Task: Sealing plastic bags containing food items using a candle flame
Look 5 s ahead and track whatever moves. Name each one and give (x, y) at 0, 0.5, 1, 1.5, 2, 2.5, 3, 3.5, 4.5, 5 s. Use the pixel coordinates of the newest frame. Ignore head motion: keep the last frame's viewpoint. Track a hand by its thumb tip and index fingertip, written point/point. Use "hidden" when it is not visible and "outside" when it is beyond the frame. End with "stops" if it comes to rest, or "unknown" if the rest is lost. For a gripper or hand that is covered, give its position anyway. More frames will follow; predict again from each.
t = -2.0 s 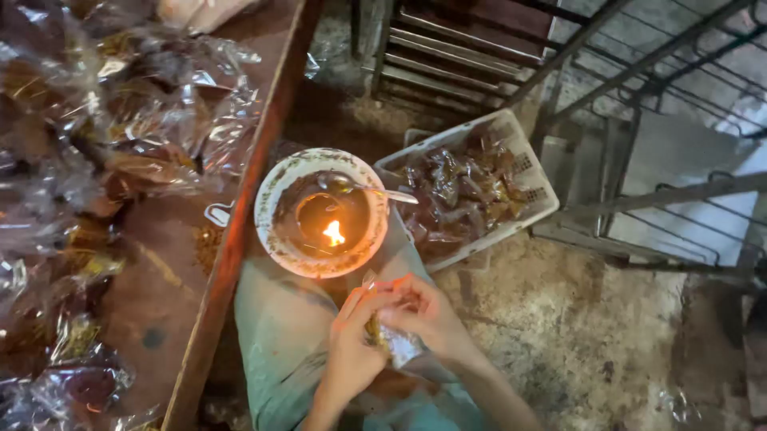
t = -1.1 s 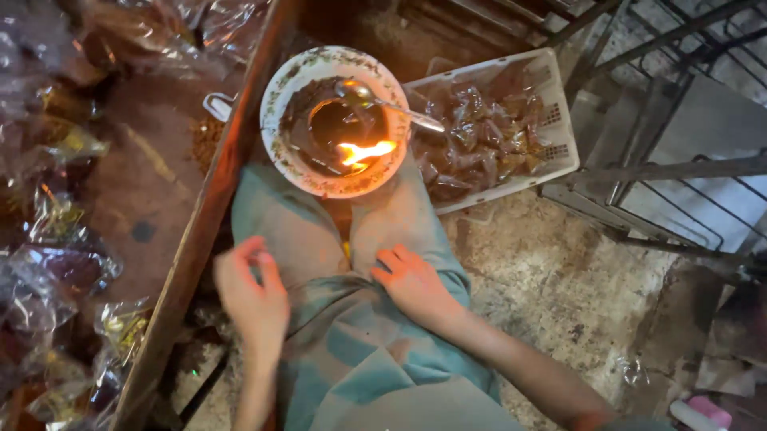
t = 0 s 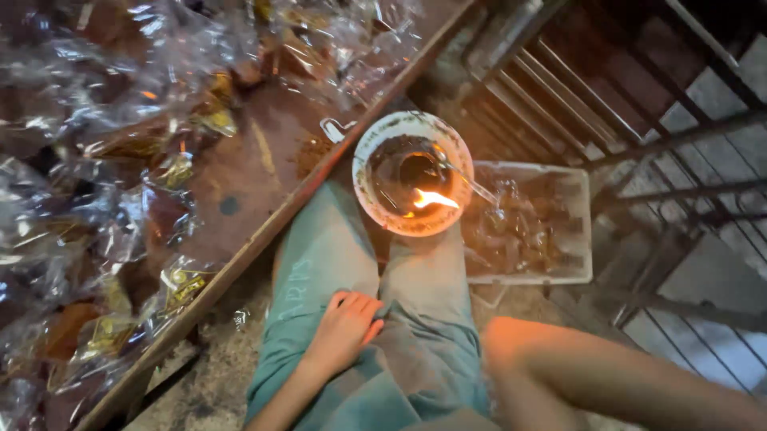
clear plastic bag of brown food: hidden hidden (151, 107) (404, 265) (408, 286) (376, 297) (407, 302) (412, 257) (414, 271) hidden
left hand: (380, 323)/(380, 304) (151, 136)/(108, 117) (186, 117)/(139, 92) (376, 277)/(382, 263) (385, 282)/(376, 273) (347, 258)/(358, 269) (414, 310)/(405, 275) (424, 263)/(425, 268) (423, 285)/(429, 241) (187, 205)/(170, 187)
right hand: (617, 254)/(629, 201) (346, 341)/(332, 315) (401, 339)/(395, 318) (432, 247)/(430, 238) (469, 264)/(467, 258) (411, 304)/(410, 322) (425, 305)/(411, 312) (470, 275)/(459, 284) (425, 260)/(431, 268) (533, 258)/(513, 250)

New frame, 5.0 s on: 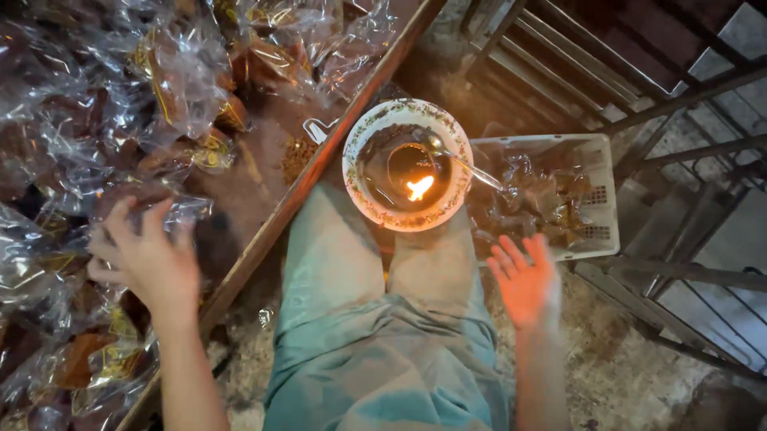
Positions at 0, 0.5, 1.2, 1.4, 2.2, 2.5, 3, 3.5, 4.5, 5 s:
clear plastic bag of brown food: (156, 215) (405, 257) (398, 273) (385, 276) (426, 295) (420, 250) (428, 285) (446, 305) hidden hidden
clear plastic bag of brown food: (206, 151) (206, 151) (206, 151) (206, 151) (206, 151) (206, 151) (206, 151) (206, 151) (209, 202) (429, 293)
left hand: (188, 218)/(170, 202) (365, 265)/(349, 208) (366, 257)/(365, 260) (323, 230)/(342, 246) (429, 317)/(432, 271) (427, 282)/(426, 265) (430, 311)/(432, 271) (441, 323)/(461, 252) (231, 204)/(226, 215) (409, 276)/(415, 264)
right hand: (542, 245)/(522, 239) (397, 281)/(401, 244) (407, 291)/(413, 275) (411, 295)/(399, 305) (441, 284)/(437, 263) (531, 234)/(520, 230) (432, 271)/(427, 257) (466, 309)/(485, 253) (393, 313)/(423, 268) (431, 294)/(441, 270)

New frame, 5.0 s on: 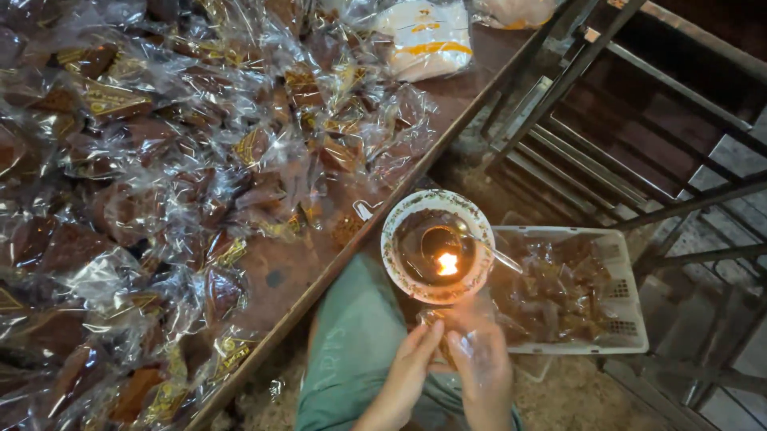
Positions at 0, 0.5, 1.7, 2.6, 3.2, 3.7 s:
clear plastic bag of brown food: (453, 339) (442, 339) (456, 367) (477, 318) (461, 351) hidden
left hand: (435, 327)/(441, 318) (410, 321)/(420, 312) (458, 400)/(470, 363) (412, 336)/(419, 338) (440, 340)/(450, 328) (303, 220)/(288, 210)
right hand: (455, 345)/(465, 323) (486, 335)/(501, 302) (472, 369)/(477, 336) (474, 307)/(466, 305) (472, 345)/(470, 331) (529, 361)/(509, 352)

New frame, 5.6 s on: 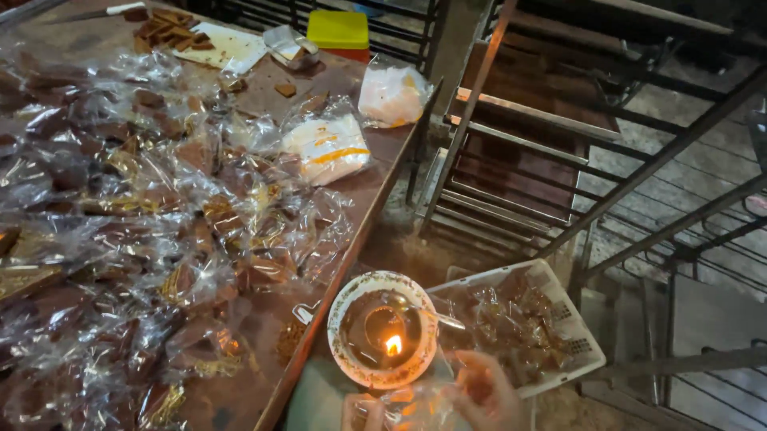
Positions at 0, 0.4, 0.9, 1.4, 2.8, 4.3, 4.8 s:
clear plastic bag of brown food: (395, 409) (368, 425) (417, 388) (384, 368) hidden hidden hidden
clear plastic bag of brown food: hidden hidden hidden hidden (249, 382) (359, 408) (393, 388)
left hand: (378, 407)/(370, 402) (358, 414)/(345, 424) (434, 399)/(412, 380) (392, 389)/(397, 390) (249, 357)/(263, 359) (318, 361)/(325, 359) (408, 413)/(401, 389)
right hand: (450, 397)/(461, 358) (423, 424)/(427, 421) (439, 390)/(442, 365) (454, 384)/(455, 378) outside/(382, 350) (395, 411)/(380, 422) (451, 363)/(455, 348)

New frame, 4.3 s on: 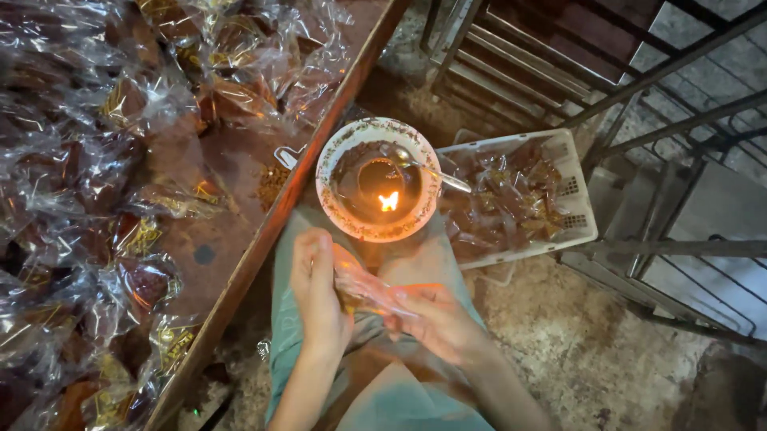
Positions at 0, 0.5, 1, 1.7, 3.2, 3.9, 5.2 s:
clear plastic bag of brown food: (366, 291) (394, 271) (394, 279) (514, 221) hidden hidden hidden
clear plastic bag of brown food: hidden hidden hidden hidden (395, 305) (409, 290) (415, 306)
left hand: (323, 242)/(329, 240) (409, 295)/(402, 273) (407, 312)/(402, 272) (250, 183)/(182, 166) (351, 279)/(362, 276) (386, 284)/(387, 264) (428, 335)/(423, 305)
right hand: (403, 297)/(386, 305) (471, 256)/(476, 242) (403, 270)/(397, 263) (503, 257)/(571, 226) (422, 306)/(433, 255) (465, 281)/(472, 241) (471, 274)/(463, 274)

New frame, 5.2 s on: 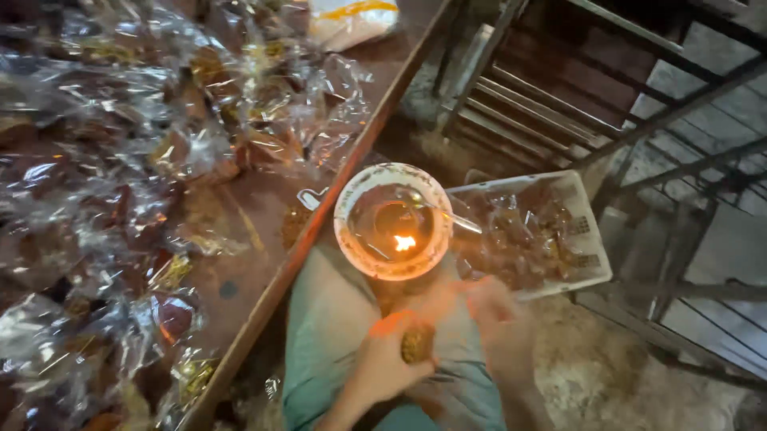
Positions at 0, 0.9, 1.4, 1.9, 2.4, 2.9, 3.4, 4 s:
clear plastic bag of brown food: (419, 335) (421, 313) (524, 248) hidden hidden hidden hidden hidden
clear plastic bag of brown food: (206, 239) (206, 239) (192, 229) (268, 247) (332, 281) (379, 283) (481, 381) (452, 353)
left hand: (432, 365)/(428, 335) (412, 312)/(424, 281) (207, 260)/(217, 217) (287, 268)/(272, 244) (319, 285)/(330, 262) (382, 307)/(399, 305) (346, 326)/(360, 317) (423, 348)/(439, 322)
right hand: (473, 304)/(466, 304) (422, 311)/(427, 325) (520, 277)/(575, 252) (365, 328)/(368, 291) (370, 353)/(377, 314) (381, 374)/(386, 314) (460, 382)/(458, 382) (451, 341)/(446, 340)

